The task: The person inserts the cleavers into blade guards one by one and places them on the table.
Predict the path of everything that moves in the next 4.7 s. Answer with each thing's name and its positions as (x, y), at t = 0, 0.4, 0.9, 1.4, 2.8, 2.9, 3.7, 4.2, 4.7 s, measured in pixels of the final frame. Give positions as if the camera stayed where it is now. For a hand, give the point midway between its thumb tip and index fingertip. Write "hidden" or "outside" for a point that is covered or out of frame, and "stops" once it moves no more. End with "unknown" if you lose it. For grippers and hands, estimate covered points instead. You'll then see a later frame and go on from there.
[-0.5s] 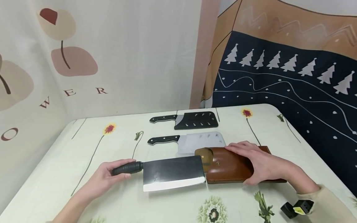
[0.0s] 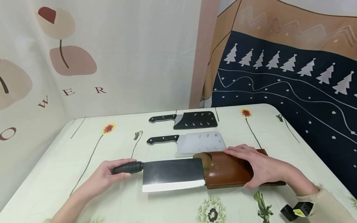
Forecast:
large steel cleaver with black rounded handle: (161, 172) (161, 171) (166, 169) (170, 169) (175, 163) (175, 163) (172, 172) (171, 171) (173, 168)
brown leather sheath: (234, 169) (234, 169) (233, 168) (226, 169) (214, 172) (214, 171) (206, 181) stops
left hand: (128, 169) (129, 167) (133, 166) (141, 166) (164, 162) (165, 162) (163, 174) stops
right hand: (227, 169) (227, 169) (223, 169) (217, 169) (205, 172) (205, 171) (196, 181) stops

